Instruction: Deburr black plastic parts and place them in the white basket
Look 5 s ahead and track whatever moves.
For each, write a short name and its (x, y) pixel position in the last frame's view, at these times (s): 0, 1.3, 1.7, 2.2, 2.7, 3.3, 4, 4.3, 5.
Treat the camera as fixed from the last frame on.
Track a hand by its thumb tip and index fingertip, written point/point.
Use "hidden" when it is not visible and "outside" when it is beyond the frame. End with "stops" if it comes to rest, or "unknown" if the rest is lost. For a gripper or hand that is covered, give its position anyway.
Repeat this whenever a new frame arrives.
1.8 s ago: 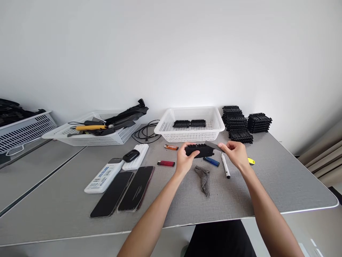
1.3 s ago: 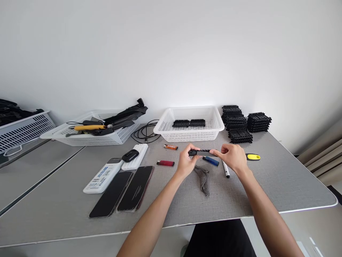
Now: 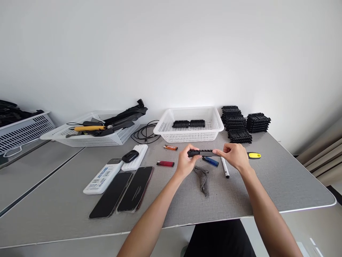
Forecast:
black ridged plastic part: (200, 153) (196, 149) (195, 146) (193, 145) (194, 147) (192, 152) (185, 151) (185, 152) (189, 154)
metal file with yellow and black handle: (231, 153) (237, 150) (236, 158) (238, 164) stops
gray cloth scrap: (204, 179) (204, 179) (204, 179) (204, 179) (204, 179) (204, 179) (204, 179) (207, 167) (197, 145)
left hand: (201, 154)/(197, 152) (195, 150)/(191, 147) (189, 151)/(192, 150) (187, 151)/(192, 155) (185, 153)/(194, 153) (180, 145)/(180, 137) (169, 140)/(188, 137) (169, 140)/(189, 137) (175, 141)/(191, 141)
right hand: (213, 150)/(228, 156) (224, 141)/(234, 151) (224, 152)/(225, 151) (227, 155)/(227, 155) (224, 151)/(224, 148) (202, 150)/(200, 148) (199, 175)/(203, 170) (205, 159)/(208, 161) (199, 145)/(192, 140)

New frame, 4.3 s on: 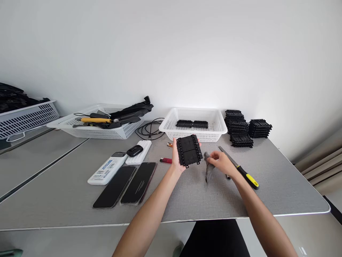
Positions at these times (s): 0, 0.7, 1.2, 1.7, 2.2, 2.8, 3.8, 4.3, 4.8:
black ridged plastic part: (189, 151) (193, 153) (193, 153) (187, 150) (182, 148) (193, 153) (196, 155) (196, 155) (192, 152)
gray cloth scrap: (209, 167) (202, 145) (202, 146) (207, 147) (202, 163) (202, 148) (203, 148) (201, 150) (198, 153)
left hand: (175, 138)/(194, 136) (180, 139)/(196, 141) (180, 139)/(195, 138) (175, 137)/(189, 135) (169, 137)/(184, 134) (181, 138)/(195, 137) (188, 141)/(202, 140) (187, 141)/(199, 139) (179, 139)/(194, 137)
right hand: (207, 159)/(210, 161) (203, 145)/(197, 139) (204, 149)/(198, 142) (208, 146)/(202, 140) (201, 159)/(194, 154) (205, 150)/(199, 141) (202, 150)/(198, 143) (201, 153)/(199, 145) (200, 157)/(194, 153)

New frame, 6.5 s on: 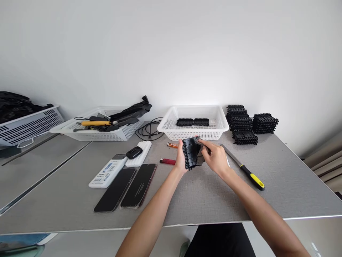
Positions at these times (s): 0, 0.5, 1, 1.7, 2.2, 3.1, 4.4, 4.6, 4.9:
black ridged plastic part: (192, 152) (195, 155) (196, 155) (192, 152) (188, 150) (196, 152) (197, 156) (194, 152) (188, 150)
gray cloth scrap: (200, 151) (202, 150) (198, 163) (197, 168) (196, 176) (192, 164) (195, 156) (192, 165) (195, 182)
left hand: (181, 138)/(196, 136) (186, 140)/(201, 138) (186, 140)/(202, 139) (179, 139)/(195, 136) (174, 138)/(190, 135) (185, 139)/(199, 136) (188, 140)/(201, 136) (182, 139)/(194, 134) (173, 138)/(186, 132)
right hand: (205, 147)/(199, 141) (201, 151)/(196, 142) (200, 153)/(194, 143) (198, 159)/(192, 151) (195, 165)/(192, 165) (196, 156)/(189, 146) (199, 153)/(191, 143) (193, 162)/(186, 151) (192, 171)/(185, 168)

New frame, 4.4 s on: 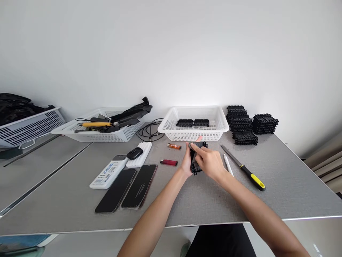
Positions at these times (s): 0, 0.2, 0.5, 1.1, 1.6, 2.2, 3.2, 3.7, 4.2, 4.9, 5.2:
black ridged plastic part: (198, 157) (194, 153) (188, 151) (194, 154) (188, 152) (197, 154) (195, 155) (196, 156) (197, 157) (186, 150) (183, 149)
gray cloth scrap: (195, 157) (192, 166) (196, 182) (193, 163) (197, 158) (207, 154) (209, 159) (210, 161) (211, 162) (207, 167) (208, 163)
left hand: (188, 141)/(201, 137) (182, 140)/(194, 134) (174, 139)/(186, 133) (183, 140)/(195, 135) (177, 139)/(189, 136) (196, 144)/(191, 143) (197, 145)/(189, 144) (198, 146)/(191, 145) (200, 148)/(191, 147) (186, 139)/(182, 141) (183, 138)/(180, 140)
right hand: (199, 154)/(191, 144) (193, 163)/(187, 152) (192, 172)/(186, 169) (195, 161)/(187, 152) (201, 154)/(191, 147) (206, 145)/(203, 143) (203, 146)/(203, 145) (205, 144)/(206, 146) (205, 144)/(208, 147) (200, 155)/(202, 157) (203, 151)/(205, 152)

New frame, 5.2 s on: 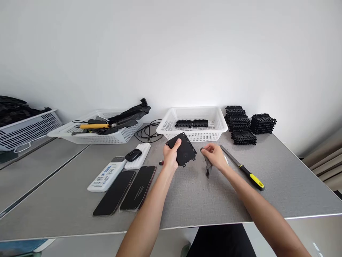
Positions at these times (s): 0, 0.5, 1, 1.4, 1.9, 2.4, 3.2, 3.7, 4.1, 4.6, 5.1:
black ridged plastic part: (182, 149) (197, 159) (185, 152) (198, 159) (189, 154) (198, 158) (190, 154) (201, 163) (191, 153) (189, 139) (201, 147)
gray cloth scrap: (207, 163) (208, 153) (198, 166) (208, 153) (196, 166) (208, 154) (202, 161) (200, 155) (195, 171) (204, 156) (211, 149)
left hand: (182, 139)/(179, 141) (195, 145)/(193, 149) (180, 139)/(180, 144) (193, 144)/(195, 147) (180, 140)/(182, 143) (185, 143)/(193, 145) (176, 139)/(186, 140) (189, 143)/(201, 147) (177, 139)/(187, 142) (188, 144)/(185, 140) (199, 150)/(195, 143)
right hand: (203, 151)/(204, 152) (203, 147)/(197, 145) (199, 165)/(191, 169) (205, 145)/(201, 142) (197, 166)/(190, 169) (205, 146)/(200, 142) (198, 158)/(190, 157) (199, 151)/(191, 150) (197, 170)/(188, 176) (205, 147)/(203, 144) (213, 141)/(213, 139)

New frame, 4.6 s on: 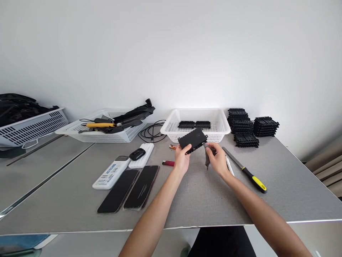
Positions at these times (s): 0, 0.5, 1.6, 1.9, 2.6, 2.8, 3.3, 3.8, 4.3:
black ridged plastic part: (192, 140) (204, 148) (203, 154) (201, 154) (197, 150) (195, 149) (200, 149) (198, 143) (192, 144)
gray cloth scrap: (207, 157) (214, 151) (215, 157) (213, 157) (218, 165) (221, 164) (218, 159) (213, 159) (214, 151)
left hand: (192, 145)/(188, 141) (202, 151)/(198, 144) (205, 151)/(202, 145) (202, 149)/(199, 144) (199, 147)/(195, 144) (196, 145)/(193, 142) (194, 154)/(194, 157) (185, 141)/(197, 139) (181, 142)/(194, 138)
right hand: (208, 148)/(206, 145) (216, 142)/(216, 140) (213, 142)/(214, 143) (210, 145)/(212, 147) (209, 157)/(209, 161) (215, 152)/(214, 156) (212, 140)/(210, 143) (208, 147)/(209, 141) (210, 146)/(207, 145)

